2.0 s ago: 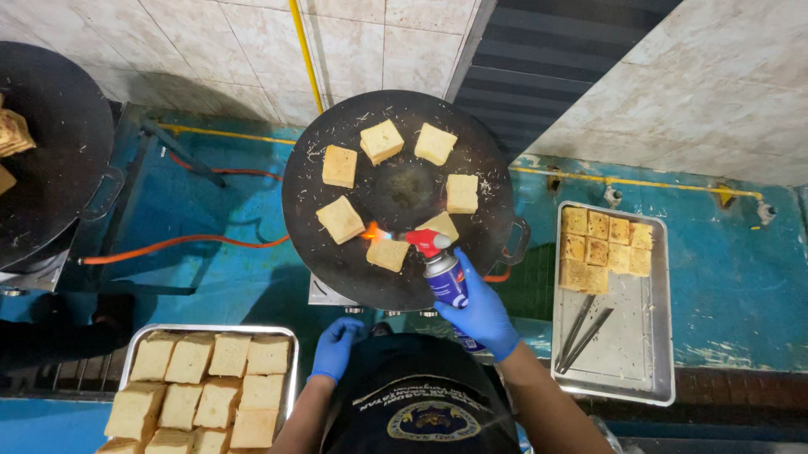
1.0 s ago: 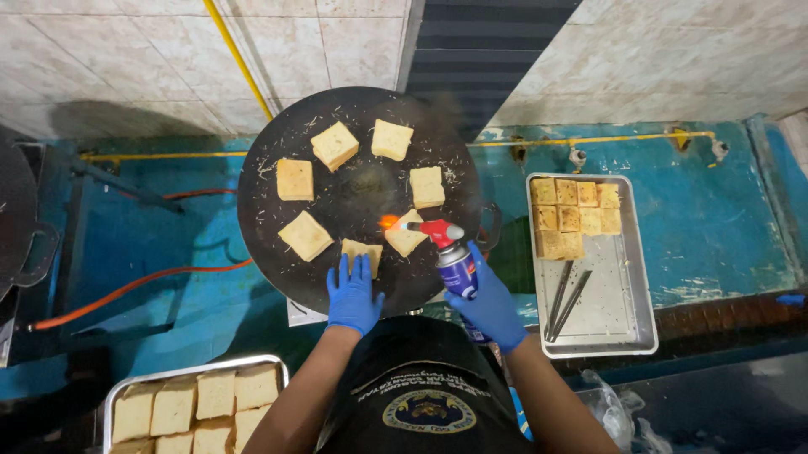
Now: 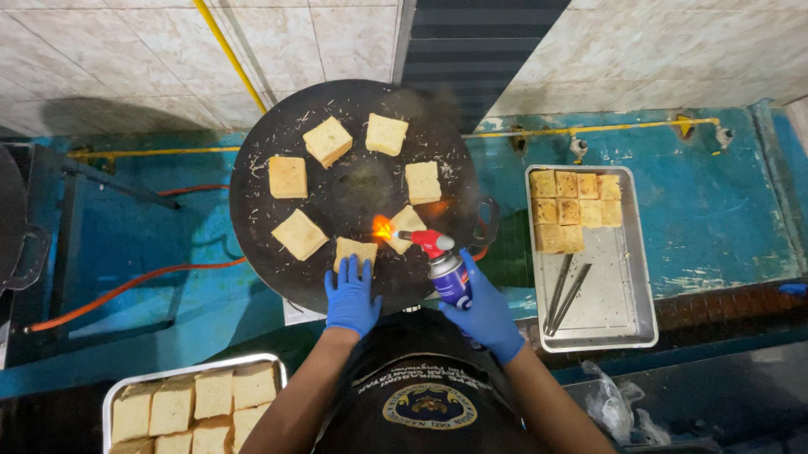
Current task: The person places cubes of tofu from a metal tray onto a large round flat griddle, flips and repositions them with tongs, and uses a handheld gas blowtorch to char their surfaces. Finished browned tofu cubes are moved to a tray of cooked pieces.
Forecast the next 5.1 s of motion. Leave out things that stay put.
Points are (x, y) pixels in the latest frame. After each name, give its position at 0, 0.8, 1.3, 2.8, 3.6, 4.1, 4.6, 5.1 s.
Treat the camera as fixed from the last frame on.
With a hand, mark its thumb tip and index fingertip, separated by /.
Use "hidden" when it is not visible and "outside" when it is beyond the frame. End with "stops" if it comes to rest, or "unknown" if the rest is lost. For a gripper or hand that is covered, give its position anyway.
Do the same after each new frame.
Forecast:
gas blowtorch with red head and blue canister: (451, 279) (463, 284) (462, 297) (465, 310) (494, 256) (492, 190) (509, 201) (512, 200)
left hand: (379, 300)/(366, 259) (392, 321)/(392, 315) (350, 334)/(350, 341) (324, 354)/(320, 354) (352, 347)/(349, 351) (371, 364)/(367, 369) (372, 366)/(367, 373) (377, 360)/(372, 366)
right hand: (442, 306)/(469, 249) (453, 312)/(483, 258) (453, 323)/(482, 269) (450, 334)/(486, 286) (487, 280)/(504, 229) (488, 214)/(499, 159) (507, 225)/(508, 168) (511, 224)/(512, 168)

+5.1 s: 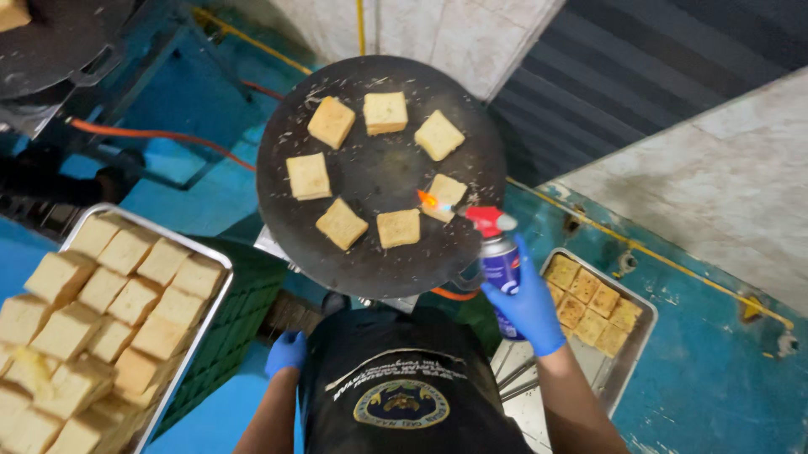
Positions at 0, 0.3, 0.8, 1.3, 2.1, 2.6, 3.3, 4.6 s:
gas blowtorch with red head and blue canister: (501, 265) (512, 259) (511, 274) (512, 271) (502, 283) (510, 263) (504, 181) (504, 177)
left hand: (305, 327)/(299, 330) (307, 329)/(300, 331) (315, 315)/(309, 317) (305, 318)/(297, 321) (308, 313)/(300, 313) (305, 310)/(298, 309) (293, 319)/(284, 319) (294, 333)/(281, 335)
right hand: (486, 286)/(521, 236) (494, 279)/(534, 229) (494, 293)/(534, 246) (495, 288)/(537, 243) (486, 300)/(524, 260) (491, 278)/(531, 243) (487, 198)/(530, 155) (486, 195)/(525, 145)

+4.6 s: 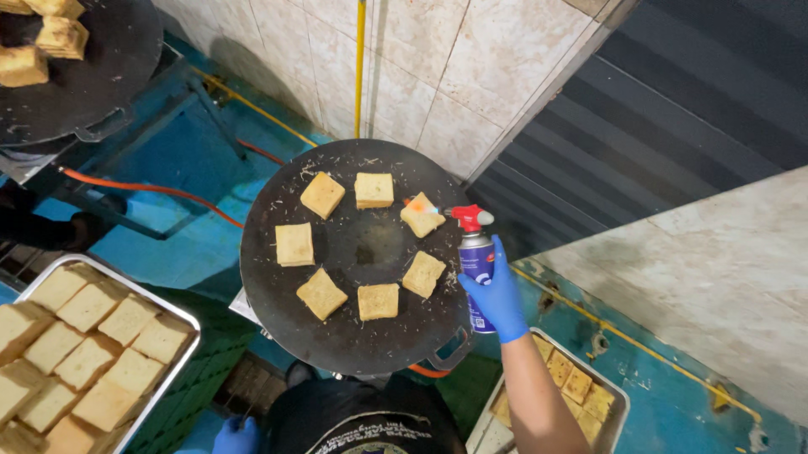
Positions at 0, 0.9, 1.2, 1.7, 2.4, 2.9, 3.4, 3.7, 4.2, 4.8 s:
gas blowtorch with red head and blue canister: (477, 262) (476, 273) (484, 284) (456, 287) (417, 241) (434, 248) (400, 256) (410, 252) (386, 245) (381, 238)
left hand: (254, 407)/(239, 408) (256, 392)/(237, 391) (258, 386)/(237, 387) (254, 389)/(230, 384) (237, 425)/(207, 430) (234, 418)/(206, 414) (235, 356)/(226, 349) (239, 343)/(239, 337) (236, 334)/(241, 327) (232, 333)/(236, 326)
right hand: (461, 278)/(497, 235) (459, 289)/(497, 246) (465, 300)/(504, 258) (442, 305)/(477, 257) (404, 259)/(434, 214) (415, 261)/(454, 222) (380, 270)/(425, 235) (388, 262)/(437, 235) (364, 255)/(416, 230) (360, 247)/(409, 222)

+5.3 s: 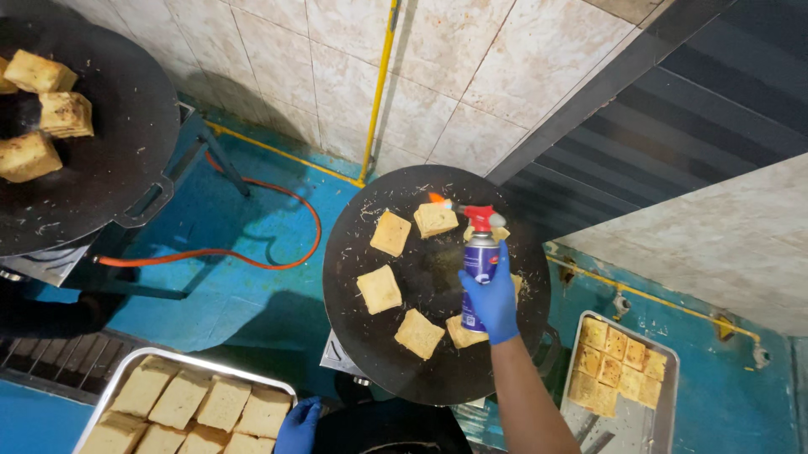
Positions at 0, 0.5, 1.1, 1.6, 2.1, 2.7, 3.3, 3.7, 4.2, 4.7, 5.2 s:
gas blowtorch with red head and blue canister: (481, 261) (493, 267) (449, 296) (460, 294) (453, 280) (464, 283) (464, 277) (452, 266) (464, 267) (467, 278) (452, 298)
left hand: (323, 393)/(323, 386) (323, 393)/(324, 387) (331, 389)/(332, 382) (341, 388)/(339, 384) (341, 388)/(337, 384) (343, 387)/(340, 383) (341, 386)/(339, 382) (335, 392)/(333, 388) (337, 392)/(334, 388) stops
right hand: (463, 275)/(504, 242) (474, 280)/(516, 249) (434, 314)/(464, 268) (445, 312)/(473, 266) (439, 298)/(466, 254) (449, 300)/(476, 257) (450, 294)/(480, 252) (439, 283)/(468, 241) (450, 284)/(479, 243) (452, 295)/(482, 253) (440, 318)/(466, 268)

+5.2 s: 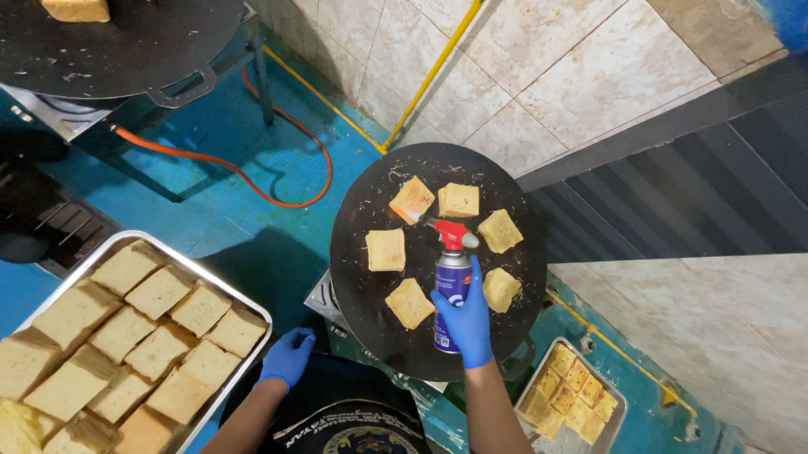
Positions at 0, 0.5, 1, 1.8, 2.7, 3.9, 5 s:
gas blowtorch with red head and blue canister: (452, 280) (438, 299) (440, 330) (445, 332) (448, 335) (450, 308) (453, 315)
right hand: (435, 295)/(475, 257) (421, 316)/(458, 269) (424, 349)/(455, 295) (430, 354)/(463, 298) (432, 355)/(467, 304) (433, 327)/(470, 283) (436, 332)/(472, 288)

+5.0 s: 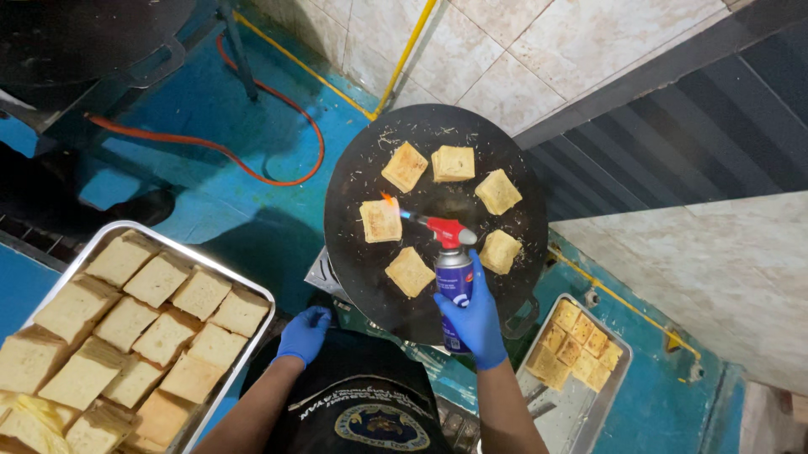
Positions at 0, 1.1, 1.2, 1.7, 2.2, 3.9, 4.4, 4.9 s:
gas blowtorch with red head and blue canister: (454, 279) (424, 299) (419, 294) (389, 313) (415, 400) outside hidden hidden
left hand: (328, 314)/(326, 310) (350, 305)/(356, 302) (354, 302)/(360, 296) (387, 341)/(384, 310) (414, 428)/(413, 384) outside (338, 430)/(329, 404) (341, 439)/(333, 421)
right hand: (438, 297)/(473, 251) (405, 318)/(454, 277) (400, 313)/(450, 273) (379, 340)/(428, 302) (428, 433)/(446, 413) outside unknown

